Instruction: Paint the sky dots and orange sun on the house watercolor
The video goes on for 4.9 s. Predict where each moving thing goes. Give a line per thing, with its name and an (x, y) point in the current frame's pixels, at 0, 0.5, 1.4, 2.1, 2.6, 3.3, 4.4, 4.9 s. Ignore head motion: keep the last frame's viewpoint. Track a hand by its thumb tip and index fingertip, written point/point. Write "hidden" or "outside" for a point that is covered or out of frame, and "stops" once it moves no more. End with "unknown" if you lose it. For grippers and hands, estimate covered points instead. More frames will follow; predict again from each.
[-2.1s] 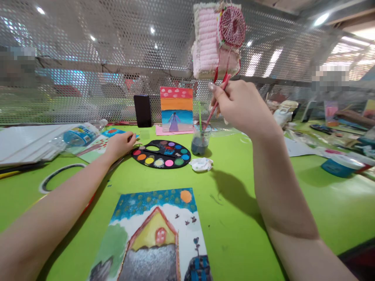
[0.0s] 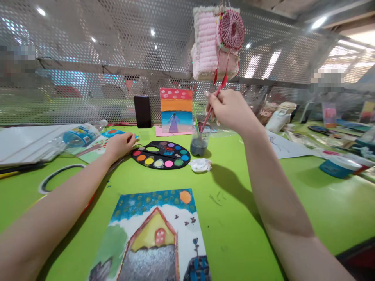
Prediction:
pink paintbrush: (209, 113) (207, 117) (213, 109) (219, 102) (216, 110) (218, 97) (218, 102) (215, 104)
right hand: (206, 94)/(209, 113) (205, 99)/(207, 115) (209, 85)/(212, 109) (214, 79)/(216, 107) (209, 91)/(225, 114) (209, 75)/(221, 102) (210, 74)/(228, 103) (209, 81)/(220, 107)

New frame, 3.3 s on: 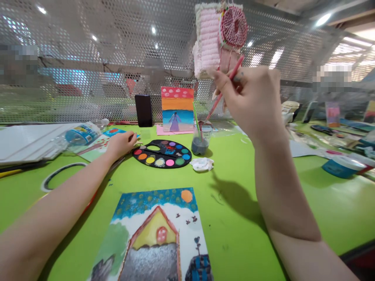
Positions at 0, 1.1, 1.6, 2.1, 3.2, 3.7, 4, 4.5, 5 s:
pink paintbrush: (220, 95) (221, 100) (218, 102) (230, 97) (174, 154) (174, 150) (173, 152) (171, 152) (169, 151)
right hand: (212, 72)/(224, 100) (213, 71)/(232, 100) (212, 79)/(222, 105) (226, 56)/(238, 99) (179, 149)/(177, 151) (176, 145)/(176, 149) (173, 146)/(175, 151) (170, 145)/(173, 150) (166, 142)/(171, 149)

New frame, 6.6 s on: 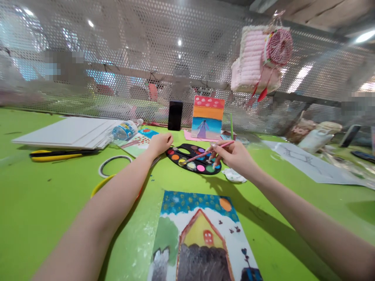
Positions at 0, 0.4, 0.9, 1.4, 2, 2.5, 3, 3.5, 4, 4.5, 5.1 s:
pink paintbrush: (208, 152) (206, 151) (208, 152) (210, 147) (275, 196) (269, 188) (274, 187) (270, 189) stops
right hand: (209, 145)/(210, 154) (207, 144)/(208, 152) (207, 144)/(209, 153) (215, 138)/(214, 147) (289, 176)/(284, 191) (284, 175)/(280, 185) (289, 176)/(284, 184) (285, 177)/(280, 185) stops

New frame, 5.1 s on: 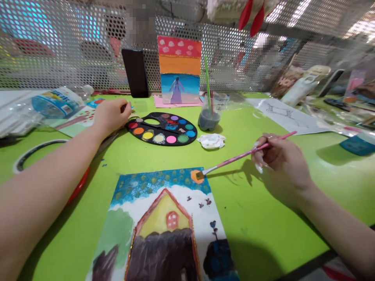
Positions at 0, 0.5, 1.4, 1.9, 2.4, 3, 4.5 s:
pink paintbrush: (246, 154) (243, 154) (241, 156) (238, 154) (237, 156) (239, 154) (240, 153)
right hand: (262, 139)/(256, 149) (258, 141)/(253, 150) (255, 137)/(251, 152) (252, 139)/(247, 150) (252, 139)/(247, 151) (253, 138)/(248, 150) (254, 138)/(249, 149)

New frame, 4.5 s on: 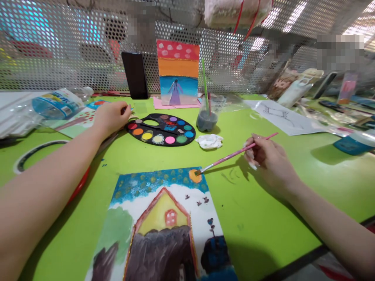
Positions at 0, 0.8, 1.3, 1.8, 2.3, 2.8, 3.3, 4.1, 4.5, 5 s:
pink paintbrush: (237, 153) (241, 153) (241, 155) (240, 155) (237, 153) (237, 155) (241, 145) (306, 86) (227, 82) (221, 86)
right hand: (250, 138)/(246, 148) (253, 136)/(250, 148) (252, 137)/(251, 150) (252, 137)/(248, 149) (251, 138)/(245, 149) (250, 139)/(244, 151) (257, 132)/(253, 139) (352, 48)/(317, 83) (223, 65)/(228, 81) (210, 72)/(220, 78)

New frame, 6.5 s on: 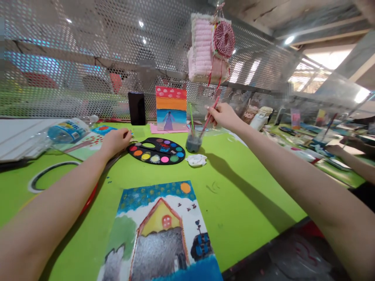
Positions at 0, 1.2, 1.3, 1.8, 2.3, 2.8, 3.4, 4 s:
pink paintbrush: (208, 119) (230, 105) (230, 105) (234, 90) (218, 111) (227, 104) (234, 100) (228, 122)
right hand: (205, 109)/(209, 119) (229, 87)/(229, 110) (229, 87)/(230, 110) (231, 74)/(231, 97) (216, 92)/(220, 112) (225, 88)/(226, 109) (233, 85)/(233, 104) (228, 119)/(224, 128)

